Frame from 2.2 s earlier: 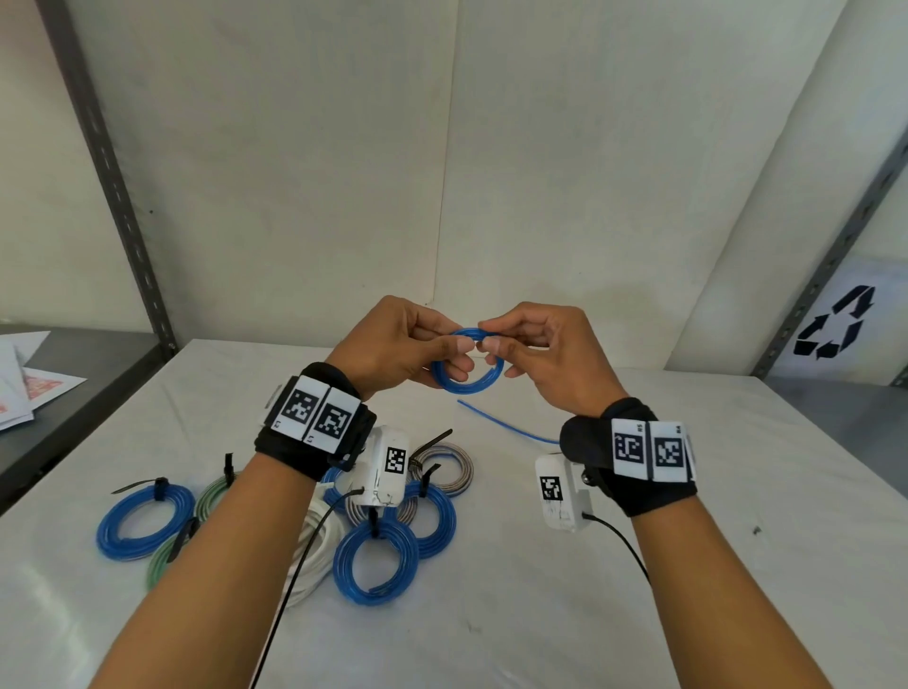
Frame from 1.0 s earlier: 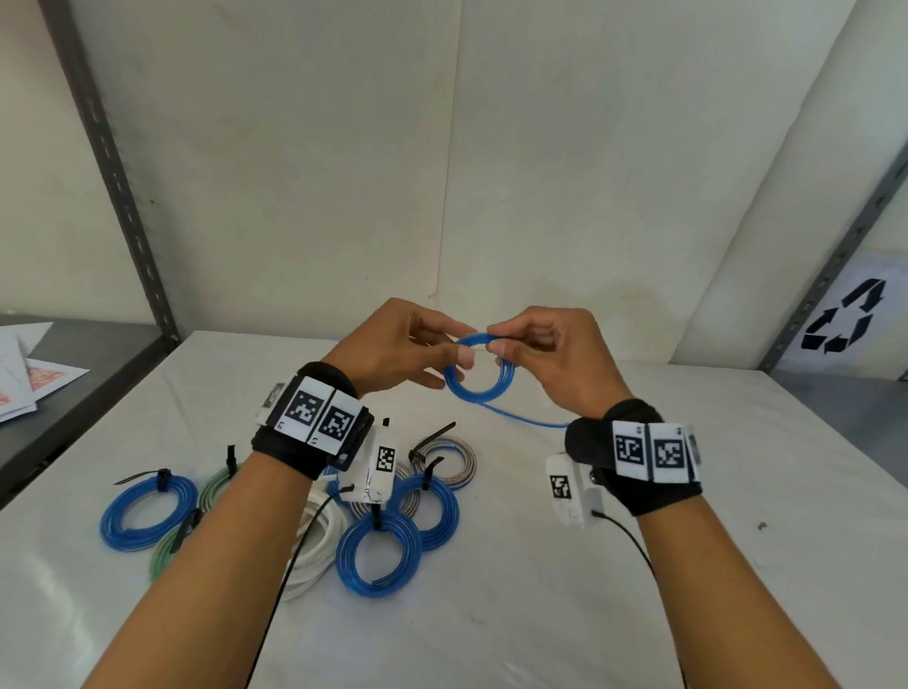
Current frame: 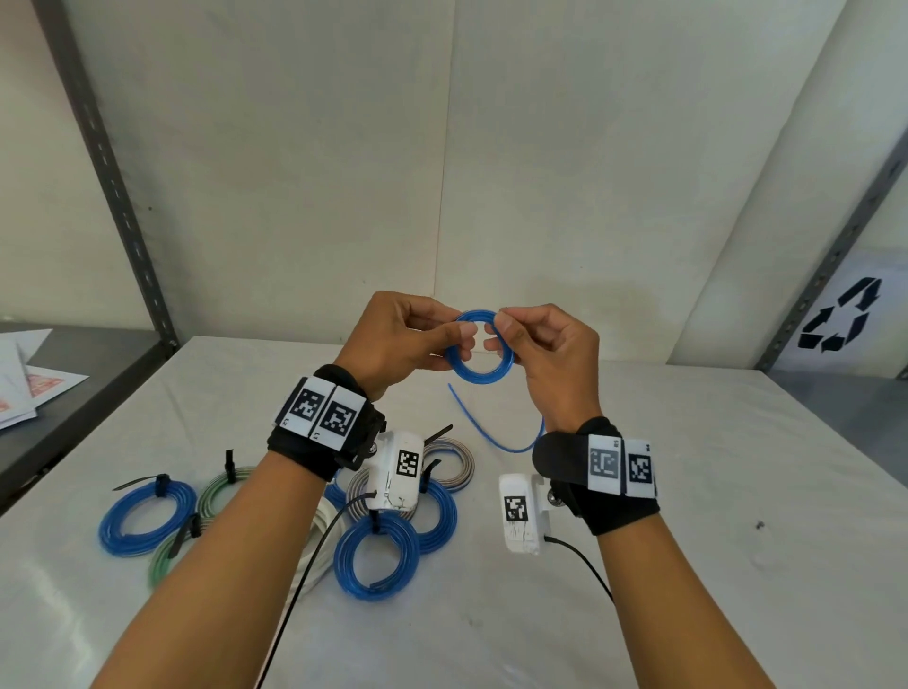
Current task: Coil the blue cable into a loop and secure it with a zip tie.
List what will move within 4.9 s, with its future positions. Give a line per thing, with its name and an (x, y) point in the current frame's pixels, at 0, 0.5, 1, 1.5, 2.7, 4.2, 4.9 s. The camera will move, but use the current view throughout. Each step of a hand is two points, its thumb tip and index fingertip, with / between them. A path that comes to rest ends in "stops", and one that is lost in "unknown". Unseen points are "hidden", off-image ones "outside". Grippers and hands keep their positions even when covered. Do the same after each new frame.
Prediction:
blue cable: (480, 347) (474, 317) (472, 389) (480, 334) (477, 324) (472, 391) (488, 322)
left hand: (466, 326)/(466, 327) (451, 304)/(455, 308) (470, 371)/(469, 365) (467, 318)/(463, 315) (456, 311)/(459, 306) (472, 366)/(471, 363) (459, 302)/(460, 301)
right hand: (505, 320)/(503, 312) (512, 321)/(508, 305) (484, 357)/(469, 353) (519, 330)/(513, 317) (516, 322)/(515, 316) (485, 367)/(472, 354) (521, 326)/(524, 313)

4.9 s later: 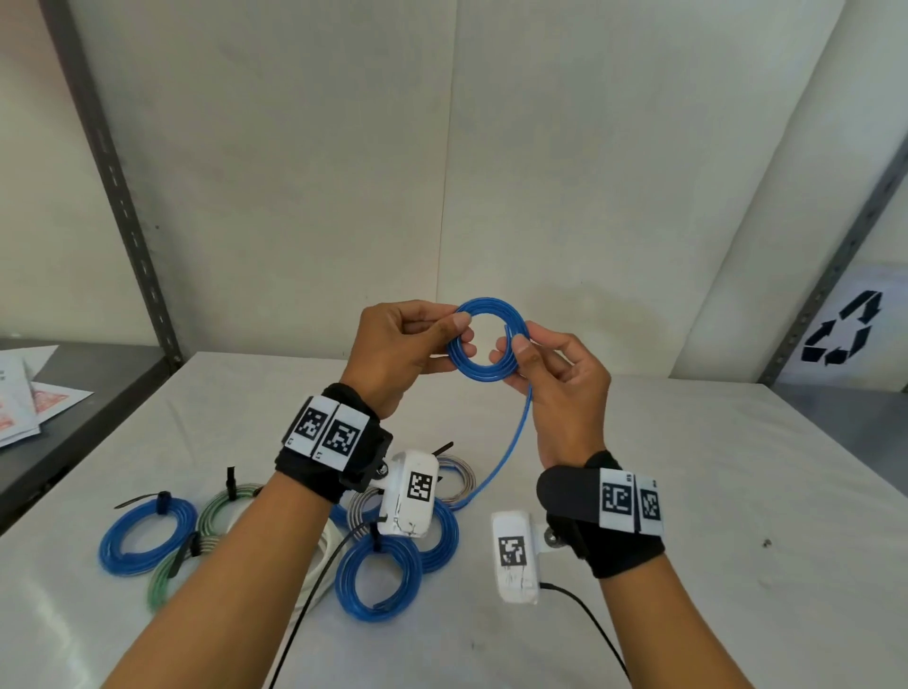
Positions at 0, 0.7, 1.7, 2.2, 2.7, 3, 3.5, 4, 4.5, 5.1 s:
blue cable: (488, 340) (466, 395) (457, 404) (446, 364) (445, 376) (451, 401) (450, 384) (445, 364) (450, 404) (479, 379)
left hand: (459, 320)/(460, 319) (456, 338)/(460, 361) (455, 334)/(464, 374) (423, 321)/(426, 332) (432, 303)/(452, 343) (456, 341)/(460, 361) (438, 327)/(447, 340) (422, 316)/(433, 325) (452, 343)/(462, 364) (459, 366)/(469, 365)
right hand: (521, 343)/(524, 330) (482, 366)/(470, 354) (471, 383)/(460, 360) (496, 351)/(490, 343) (480, 364)/(470, 338) (479, 369)/(462, 351) (485, 360)/(483, 355) (481, 361)/(480, 347) (475, 381)/(463, 356) (508, 357)/(506, 341)

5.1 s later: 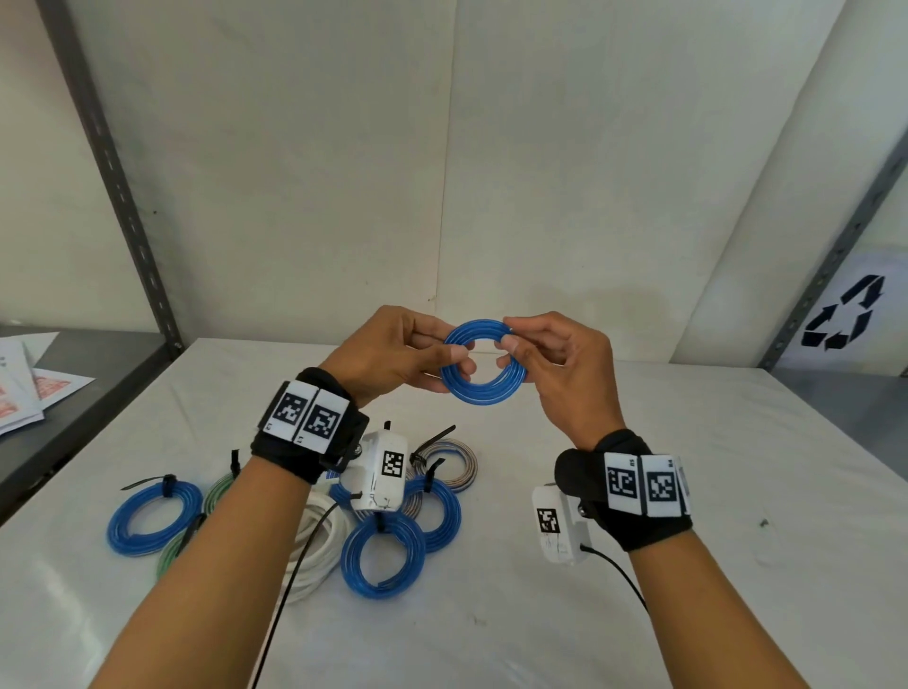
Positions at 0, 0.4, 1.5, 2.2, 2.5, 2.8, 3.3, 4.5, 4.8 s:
blue cable: (482, 362) (483, 359) (494, 411) (486, 408) (489, 404) (482, 402) (489, 394) (534, 345) (518, 342)
left hand: (462, 349)/(472, 348) (465, 342)/(473, 340) (506, 354)/(499, 372) (501, 346)/(492, 371) (497, 338)/(488, 367) (494, 335)/(484, 361) (503, 332)/(495, 357) (507, 355)/(509, 337) (494, 349)/(494, 332)
right hand: (511, 340)/(509, 324) (507, 357)/(508, 323) (519, 377)/(519, 376) (525, 380)/(518, 381) (522, 379)/(517, 373) (516, 376)/(514, 374) (515, 375)/(522, 369) (569, 338)/(578, 330) (545, 358)/(561, 335)

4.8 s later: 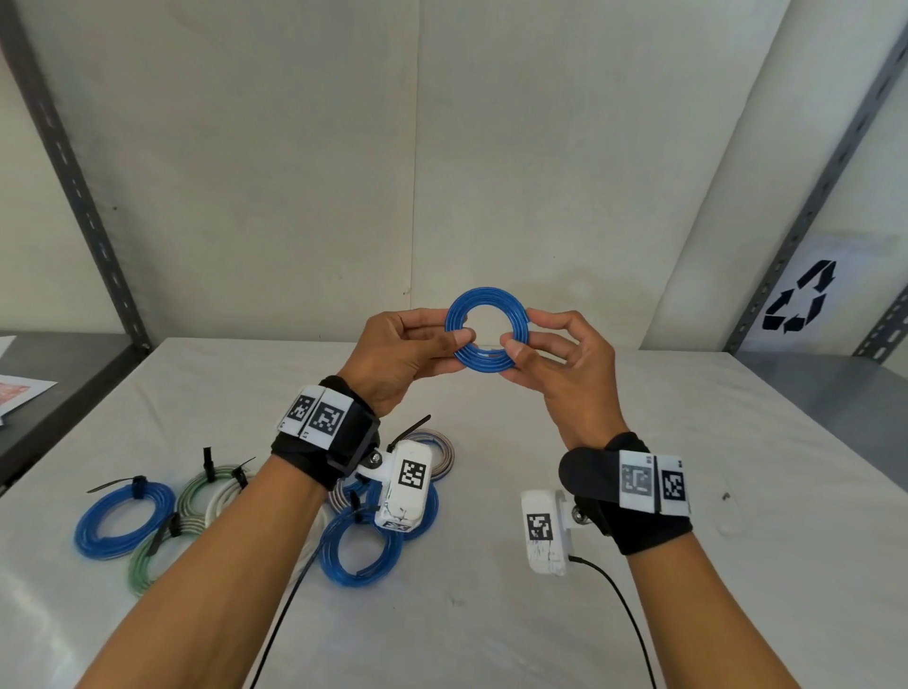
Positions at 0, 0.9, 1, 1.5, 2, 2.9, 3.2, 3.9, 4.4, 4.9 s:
blue cable: (487, 330) (465, 389) (469, 387) (464, 389) (462, 392) (511, 435) (585, 472) (590, 485) (492, 418) (485, 415)
white zip tie: (725, 519) (725, 519) (725, 519) (725, 519) (725, 519) hidden hidden hidden (514, 409) (504, 397)
left hand: (463, 337)/(464, 321) (470, 374)/(468, 371) (471, 372)/(470, 368) (470, 374)/(470, 370) (469, 375)/(471, 370) (508, 384)/(511, 391) (590, 429)/(589, 426) (591, 440)/(590, 439) (482, 374)/(484, 379) (480, 376)/(495, 388)
right hand: (513, 344)/(528, 321) (487, 379)/(490, 366) (488, 367)/(491, 363) (481, 374)/(487, 369) (483, 375)/(489, 373) (524, 410)/(529, 400) (662, 442)/(669, 443) (712, 510)/(704, 508) (516, 411)/(509, 411) (515, 401)/(513, 404)

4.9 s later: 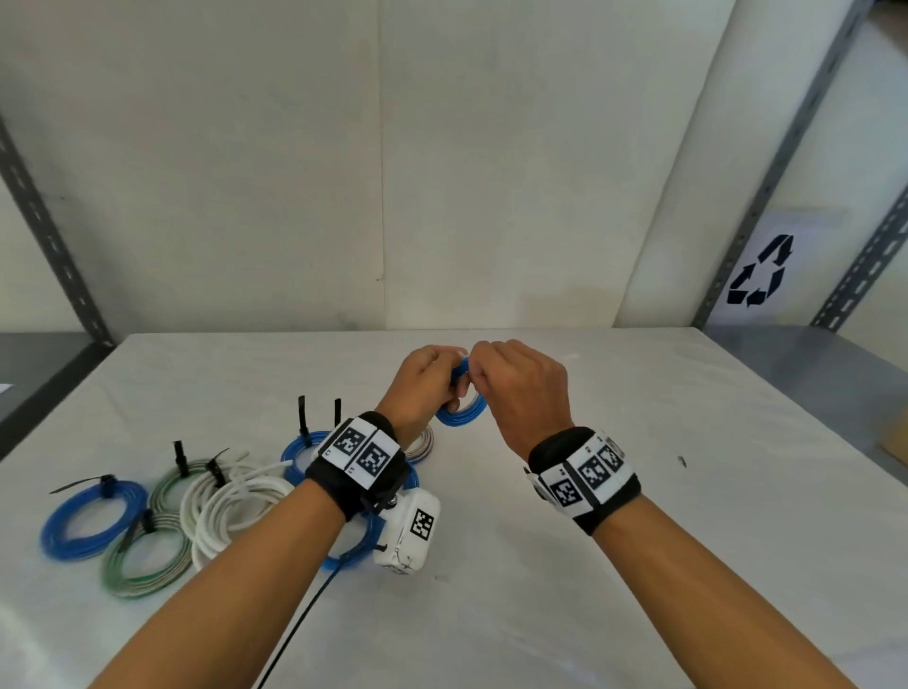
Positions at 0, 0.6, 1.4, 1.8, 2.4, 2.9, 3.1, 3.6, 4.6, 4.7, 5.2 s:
blue cable: (460, 393) (453, 373) (446, 377) (444, 378) (440, 368) (447, 375) (442, 367) (423, 366) (419, 374) (424, 378) (429, 379)
white zip tie: (475, 374) (461, 358) (458, 346) (463, 350) (438, 387) (448, 388) (457, 342) (432, 393) (425, 343) (430, 335) (454, 351)
left hand: (453, 356)/(469, 367) (441, 335)/(460, 336) (441, 332)/(456, 364) (443, 336)/(456, 369) (443, 339)/(468, 344) (457, 344)/(474, 347) (452, 337)/(470, 346) (413, 316)/(438, 323) (415, 320)/(442, 331) (419, 325)/(443, 338) (439, 336)/(458, 338)
right hand: (488, 378)/(485, 381) (474, 355)/(468, 362) (477, 333)/(467, 337) (475, 346)/(465, 348) (465, 324)/(460, 363) (470, 330)/(470, 356) (473, 320)/(470, 356) (429, 423)/(438, 385) (434, 359)/(427, 363) (456, 344)/(447, 362) (462, 355)/(453, 370)

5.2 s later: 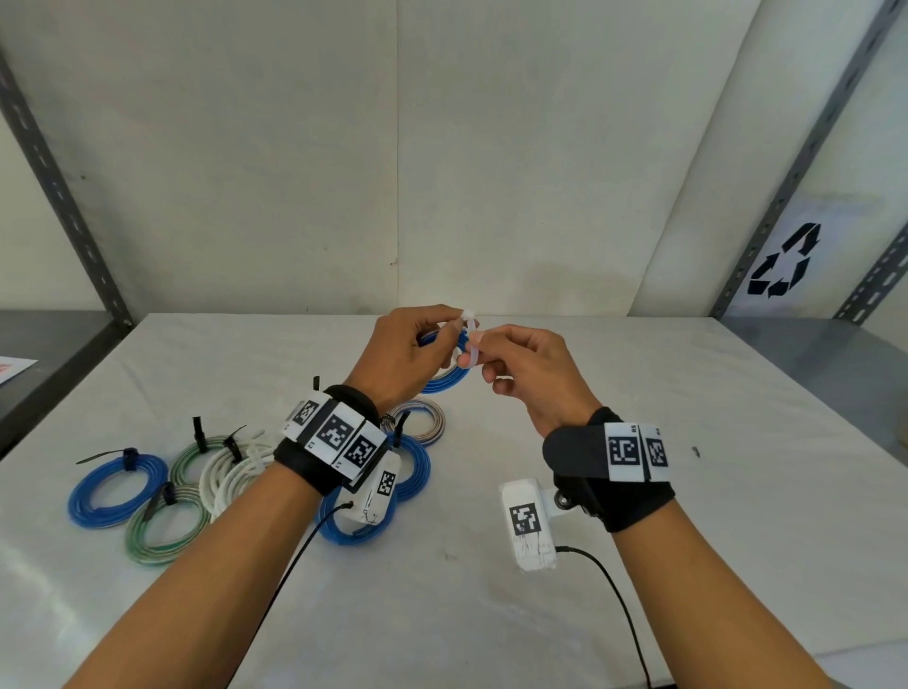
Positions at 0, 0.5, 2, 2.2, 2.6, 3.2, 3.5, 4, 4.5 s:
blue cable: (444, 362) (450, 363) (461, 403) (455, 403) (449, 404) (442, 401) (429, 395) (422, 395) (416, 386)
white zip tie: (471, 334) (479, 341) (481, 362) (470, 367) (460, 364) (446, 357) (430, 346) (426, 345) (434, 343)
left hand: (455, 319)/(475, 322) (462, 334)/(474, 338) (459, 354)/(466, 381) (446, 350)/(470, 345) (439, 347)/(460, 338) (430, 348)/(458, 335) (421, 337)/(440, 323) (425, 338)/(441, 327) (442, 322)/(430, 346)
right hand: (478, 339)/(469, 353) (486, 337)/(477, 349) (512, 320)/(512, 325) (506, 327)/(499, 330) (474, 349)/(466, 350) (460, 343)/(454, 354) (452, 353)/(441, 355) stops

